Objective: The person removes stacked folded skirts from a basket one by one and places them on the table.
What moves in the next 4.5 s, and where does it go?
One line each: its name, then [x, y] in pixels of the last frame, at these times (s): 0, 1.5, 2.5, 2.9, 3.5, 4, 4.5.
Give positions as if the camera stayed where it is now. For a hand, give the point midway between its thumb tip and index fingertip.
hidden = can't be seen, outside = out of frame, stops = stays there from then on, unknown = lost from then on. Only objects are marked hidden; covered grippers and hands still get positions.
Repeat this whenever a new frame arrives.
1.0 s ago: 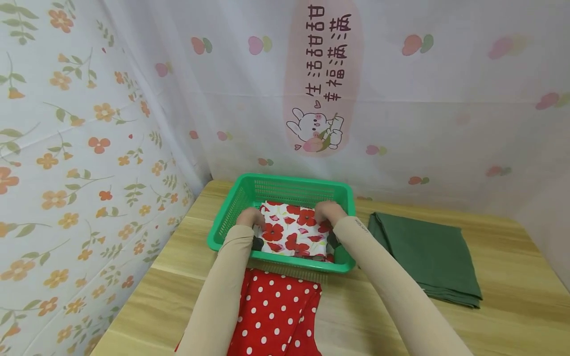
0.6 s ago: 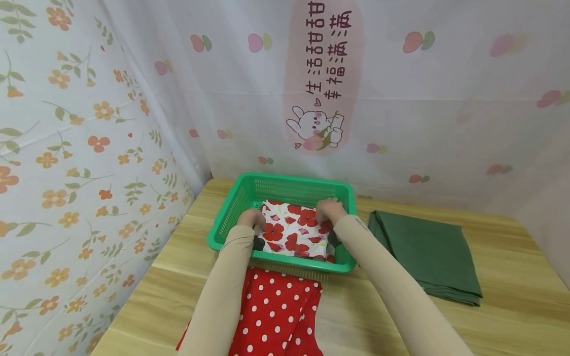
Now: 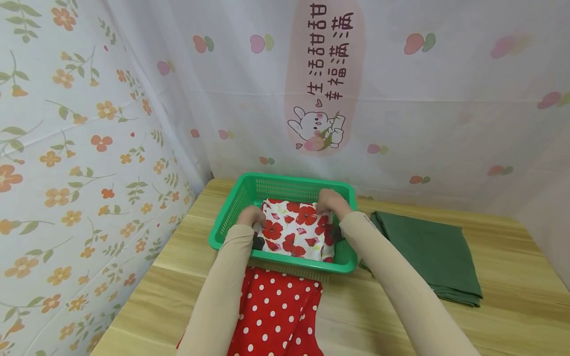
folded white skirt with red flowers: [295, 230] [290, 230] [296, 215] [300, 208] [326, 222] [349, 246] [378, 270]
left hand: [265, 224] [268, 221] [268, 206] [270, 195] [290, 207] [310, 224] [334, 246]
right hand: [324, 211] [308, 220] [324, 201] [334, 192] [368, 203] [397, 231] [429, 256]

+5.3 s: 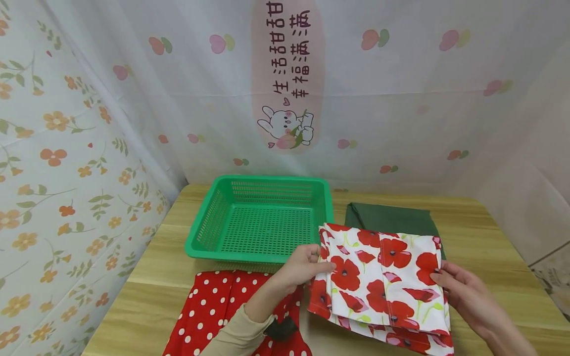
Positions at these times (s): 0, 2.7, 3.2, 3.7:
folded white skirt with red flowers: [382, 285] [392, 320] stops
left hand: [337, 264] [354, 321] [350, 324] [348, 317]

